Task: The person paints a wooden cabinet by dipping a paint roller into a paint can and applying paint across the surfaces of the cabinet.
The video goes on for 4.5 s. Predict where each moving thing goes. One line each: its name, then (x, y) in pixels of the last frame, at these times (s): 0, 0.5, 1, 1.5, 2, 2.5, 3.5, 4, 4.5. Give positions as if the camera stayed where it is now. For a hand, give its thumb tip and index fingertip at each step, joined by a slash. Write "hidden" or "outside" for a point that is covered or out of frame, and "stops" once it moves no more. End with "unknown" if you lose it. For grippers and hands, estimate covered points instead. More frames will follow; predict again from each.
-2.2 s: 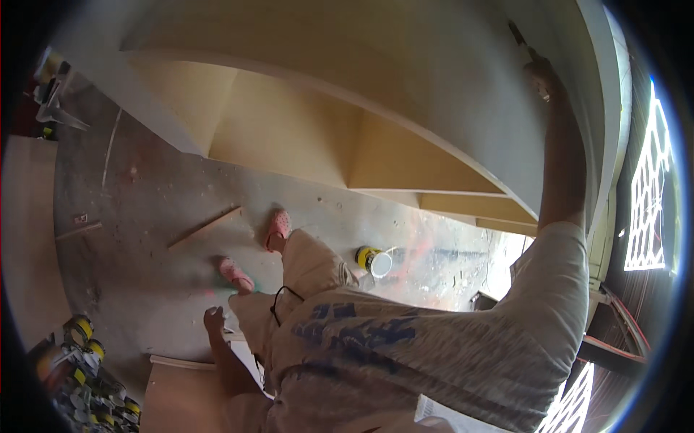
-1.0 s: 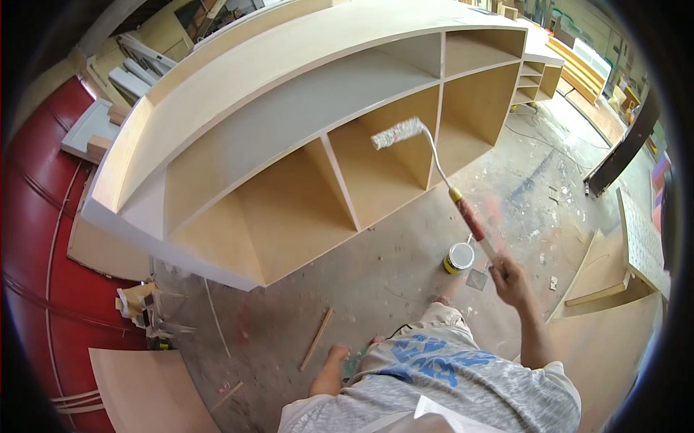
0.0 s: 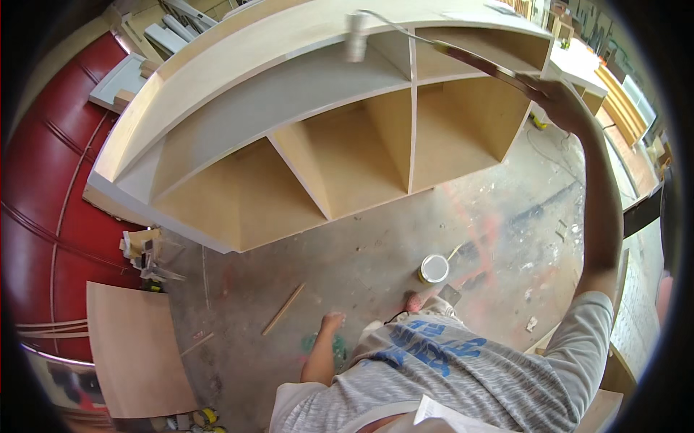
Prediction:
long-handled paint roller: (451, 51) (363, 49) (334, 56) (462, 54) (402, 74) (504, 240) (503, 274) (469, 277) (461, 270)
left hand: (344, 314)/(343, 313) (345, 348)/(346, 351) (354, 377)/(353, 378) (326, 332)/(328, 333) (351, 355)/(351, 357) (396, 325)/(389, 331) (418, 308)/(409, 312) (386, 348)/(383, 350) (379, 359)/(376, 361)
right hand: (530, 89)/(520, 73) (452, 61)/(433, 46) (429, 64)/(408, 48) (536, 101)/(528, 83) (477, 114)/(471, 91) (517, 281)/(518, 283) (513, 300)/(514, 303) (476, 290)/(470, 276) (473, 283)/(464, 272)

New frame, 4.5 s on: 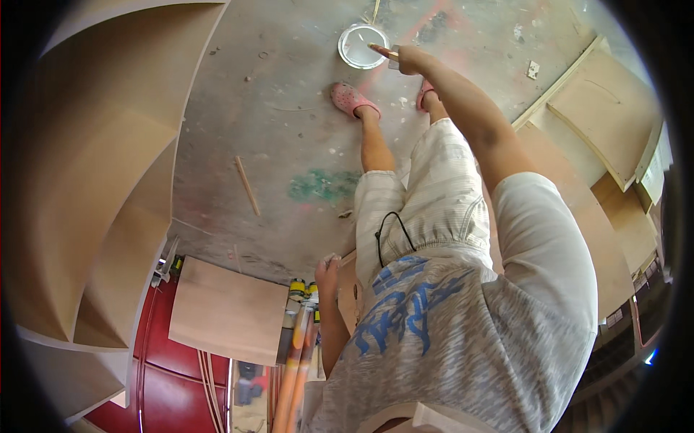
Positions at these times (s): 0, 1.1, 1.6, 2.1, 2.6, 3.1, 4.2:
long-handled paint roller: (376, 48) (390, 64) (371, 96) (117, 380) (101, 371) (54, 324) (146, 386)
left hand: (336, 257)/(335, 255) (324, 244)/(324, 240) (322, 252)/(324, 249) (286, 252)/(287, 248) (311, 264)/(308, 260) (292, 267)/(292, 264) (227, 274)/(229, 272)
right hand: (412, 63)/(384, 47) (426, 89)/(423, 81) (418, 153)/(422, 148) (197, 394)/(167, 390) (107, 377)/(96, 368) (55, 324)/(52, 318) (187, 410)/(167, 405)

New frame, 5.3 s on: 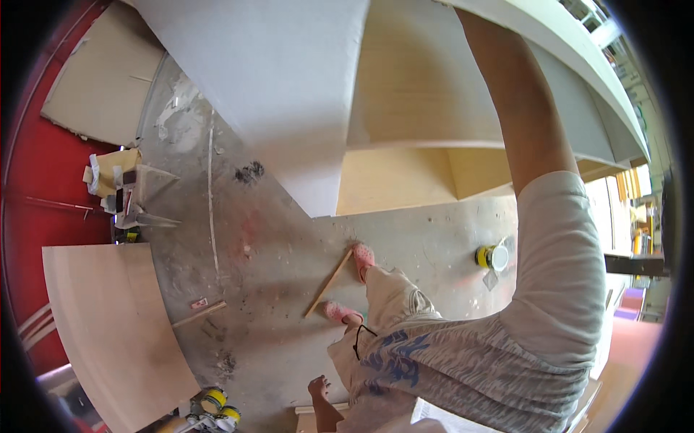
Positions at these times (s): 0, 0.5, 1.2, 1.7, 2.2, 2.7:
long-handled paint roller: hidden (476, 62) (589, 291) (516, 52) (467, 2) (574, 204)
left hand: (323, 370)/(326, 372) (303, 316)/(301, 315) (305, 324)/(304, 321) (320, 354)/(319, 355) (350, 324)/(348, 322) (386, 267)/(379, 262)
right hand: (446, 24)/(432, 8) (518, 131)/(493, 76) (574, 361)/(594, 334) (554, 106)/(541, 73) (503, 39)/(488, 16) (586, 291)/(594, 251)

